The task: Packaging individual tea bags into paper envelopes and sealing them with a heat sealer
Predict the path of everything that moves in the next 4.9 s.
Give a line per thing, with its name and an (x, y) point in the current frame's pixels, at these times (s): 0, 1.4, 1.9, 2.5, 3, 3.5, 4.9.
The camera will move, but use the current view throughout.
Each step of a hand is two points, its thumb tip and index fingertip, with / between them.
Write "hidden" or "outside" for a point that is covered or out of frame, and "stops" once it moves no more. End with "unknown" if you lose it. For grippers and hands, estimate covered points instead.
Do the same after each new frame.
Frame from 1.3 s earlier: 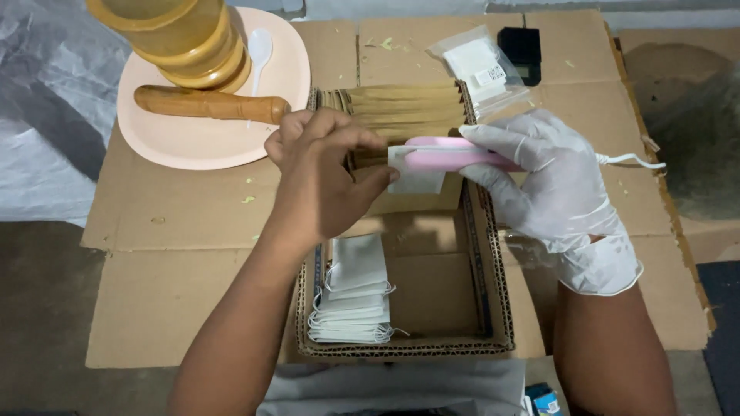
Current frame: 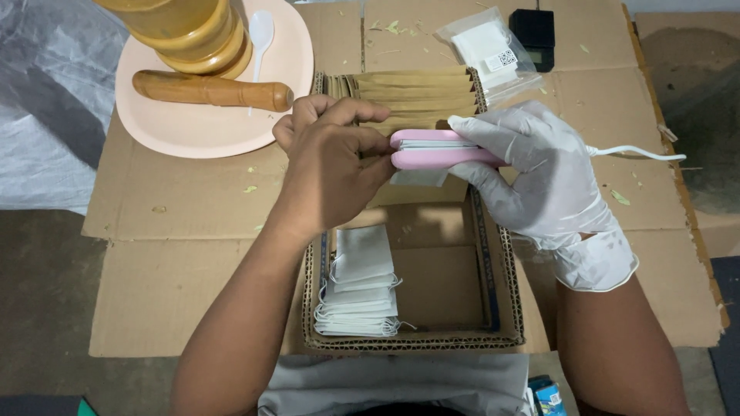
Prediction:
pink heat sealer: (468, 150) (466, 149) (462, 141) (454, 138) (462, 144) (460, 144) (453, 143)
white tea bag: (420, 174) (418, 175) (417, 170) (407, 165) (418, 169) (408, 172) (410, 173)
left hand: (401, 158)/(400, 150) (400, 160)/(401, 139) (415, 166)/(401, 137) (398, 148)/(399, 121) (414, 176)/(399, 111) (406, 161)/(395, 129) (406, 160)/(400, 135)
right hand: (452, 164)/(453, 121) (449, 164)/(454, 123) (448, 163)/(453, 116) (450, 150)/(460, 115) (462, 153)/(464, 120) (455, 165)/(457, 99) (460, 172)/(453, 137)

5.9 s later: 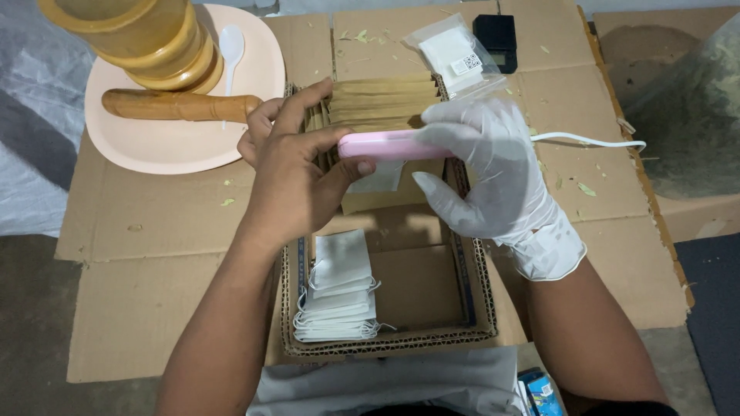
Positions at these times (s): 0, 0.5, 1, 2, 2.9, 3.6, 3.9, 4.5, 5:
right hand: (420, 176)/(423, 134) (421, 176)/(414, 131) (418, 178)/(413, 142) (419, 182)/(418, 132) (419, 178)/(420, 131) (422, 181)/(418, 141) (422, 183)/(415, 151) (418, 181)/(419, 152) (424, 183)/(421, 154)

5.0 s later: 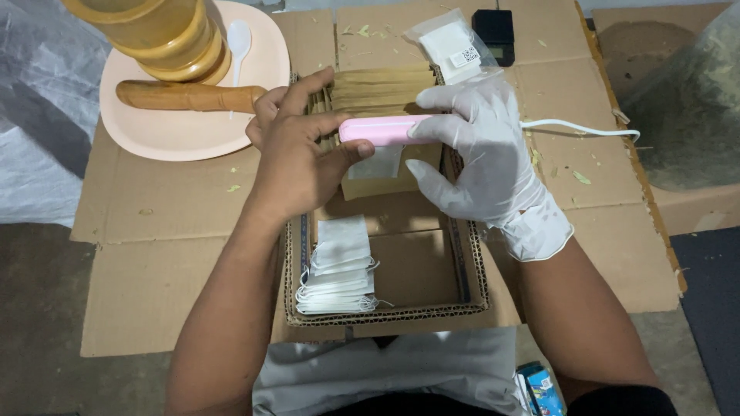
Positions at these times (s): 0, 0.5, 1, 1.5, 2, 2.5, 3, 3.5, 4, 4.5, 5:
right hand: (419, 162)/(416, 134) (415, 159)/(415, 113) (416, 161)/(414, 132) (416, 164)/(410, 122) (416, 163)/(416, 129) (416, 163)/(415, 126) (418, 162)/(412, 113) (419, 161)/(413, 120) (419, 163)/(414, 125) (413, 156)/(410, 125) (414, 157)/(415, 112)

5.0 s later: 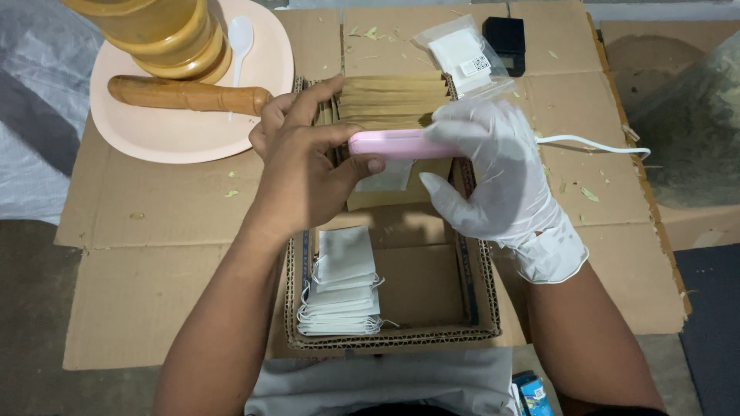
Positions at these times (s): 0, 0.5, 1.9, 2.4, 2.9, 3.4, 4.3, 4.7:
white tea bag: (386, 177) (386, 175) (386, 176) (386, 176) (386, 176) (386, 177) (382, 196) (382, 196)
left hand: (388, 165)/(378, 139) (388, 163)/(380, 139) (388, 163)/(378, 138) (387, 163)/(379, 140) (387, 165)/(377, 138) (386, 165)/(378, 140) (395, 184)/(375, 129) (396, 185)/(375, 115)
right hand: (428, 174)/(431, 128) (429, 175)/(433, 128) (427, 177)/(424, 142) (429, 175)/(429, 131) (428, 180)/(425, 145) (429, 177)/(430, 132) (420, 164)/(424, 125) (424, 166)/(428, 112)

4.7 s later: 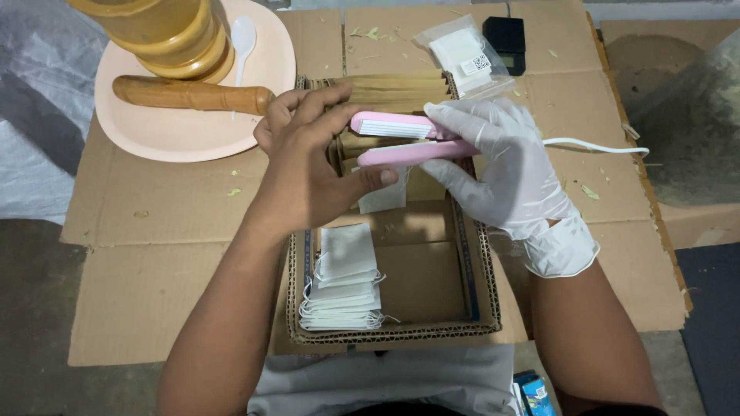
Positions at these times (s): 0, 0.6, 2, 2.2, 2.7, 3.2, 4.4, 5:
pink heat sealer: (435, 140) (444, 136) (572, 140) (585, 150) (575, 187) (567, 195) (600, 176) (618, 183)
brown paper envelope: hidden hidden (510, 184) (510, 184) (510, 184) (510, 184) (501, 171) (515, 161)
left hand: (397, 181)/(377, 113) (398, 177)/(374, 85) (555, 131)/(582, 68) (577, 132)/(592, 96) (582, 159)/(607, 139) (574, 174)/(582, 146) (503, 168)/(506, 111) (503, 104)/(512, 103)
right hand: (425, 163)/(429, 109) (434, 154)/(444, 106) (598, 151)/(651, 100) (609, 157)/(661, 112) (592, 183)/(614, 157) (586, 189)/(611, 157) (583, 166)/(597, 135) (534, 167)/(544, 128)

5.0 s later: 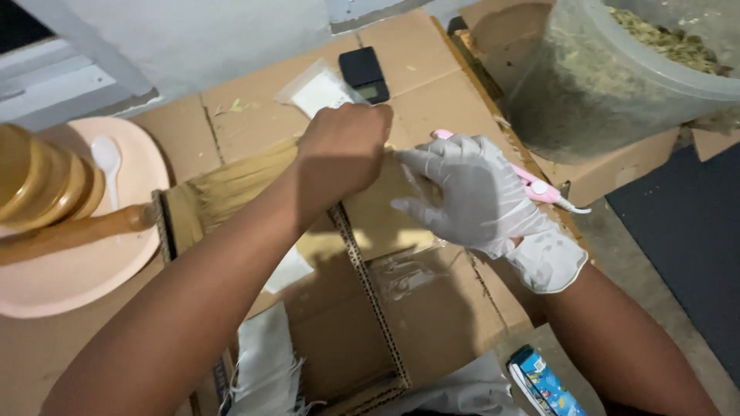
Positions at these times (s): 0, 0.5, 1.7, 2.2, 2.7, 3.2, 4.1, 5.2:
brown paper envelope: (384, 199) (366, 147) (197, 297) (216, 289) (189, 290) (199, 292) (200, 279) (220, 299)
left hand: (360, 145)/(371, 138) (349, 102)/(352, 107) (225, 261)/(191, 236) (247, 264)/(207, 245) (203, 277)/(185, 247) (182, 265)/(183, 275) (221, 268)/(215, 264) (252, 281)/(227, 252)
right hand: (396, 205)/(398, 161) (384, 183)/(397, 131) (234, 246)/(205, 186) (243, 242)/(234, 235) (257, 219)/(242, 180) (240, 272)/(217, 206) (246, 265)/(227, 203) (261, 272)/(235, 225)

